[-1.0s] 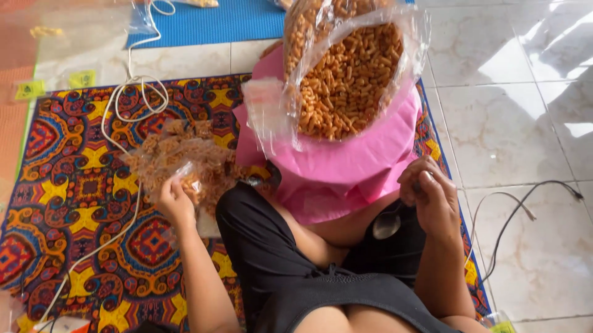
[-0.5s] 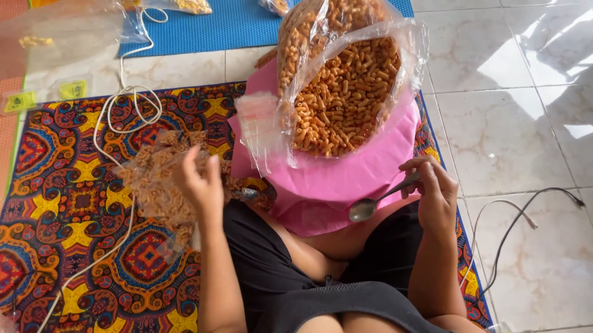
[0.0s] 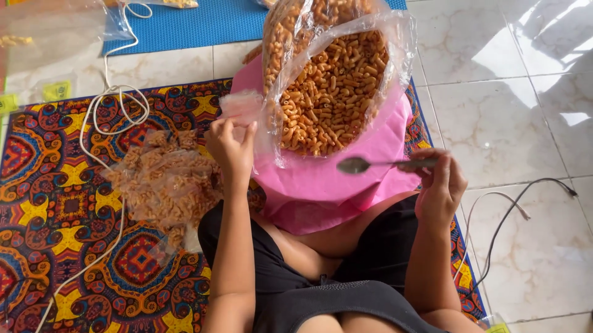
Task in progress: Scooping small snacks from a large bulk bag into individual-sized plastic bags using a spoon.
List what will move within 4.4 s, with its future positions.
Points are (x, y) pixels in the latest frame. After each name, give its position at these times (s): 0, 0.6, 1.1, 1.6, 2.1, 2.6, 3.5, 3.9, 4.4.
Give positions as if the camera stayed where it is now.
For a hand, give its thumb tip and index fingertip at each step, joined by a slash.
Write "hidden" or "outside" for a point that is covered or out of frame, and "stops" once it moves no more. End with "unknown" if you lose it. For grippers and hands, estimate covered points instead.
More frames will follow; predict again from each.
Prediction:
metal spoon: (380, 165) (383, 93) (360, 84) (349, 86) (344, 80) (339, 74) (381, 106) (403, 95) hidden
small clear zip bag: (241, 111) (301, 172) (309, 154) (310, 153) stops
large clear bag of snacks: (331, 81) (331, 81) (331, 81) (331, 81) (331, 71) stops
left hand: (256, 124)/(243, 129) (308, 171)/(304, 175) (319, 149)/(316, 153) (313, 156)/(310, 156) (310, 154)/(308, 154) (309, 154)/(309, 150) (312, 149)/(313, 150) (307, 149)/(310, 149) (312, 147)/(314, 147)
right hand: (451, 158)/(423, 156) (371, 109)/(373, 113) (358, 112)/(356, 116) (341, 115)/(344, 115) (360, 38)/(356, 35) (376, 66)/(375, 67) (391, 119)/(380, 123) (453, 122)/(424, 122) (389, 142)/(393, 131)

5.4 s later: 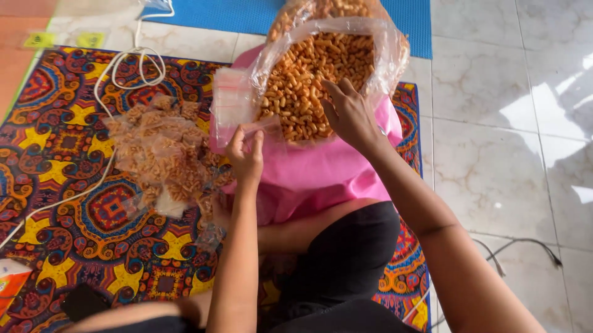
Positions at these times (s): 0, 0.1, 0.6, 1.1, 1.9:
right hand: (325, 101)/(322, 84) (322, 99)/(322, 80) (342, 169)/(341, 159) (288, 205)/(327, 188) (296, 185)/(292, 173)

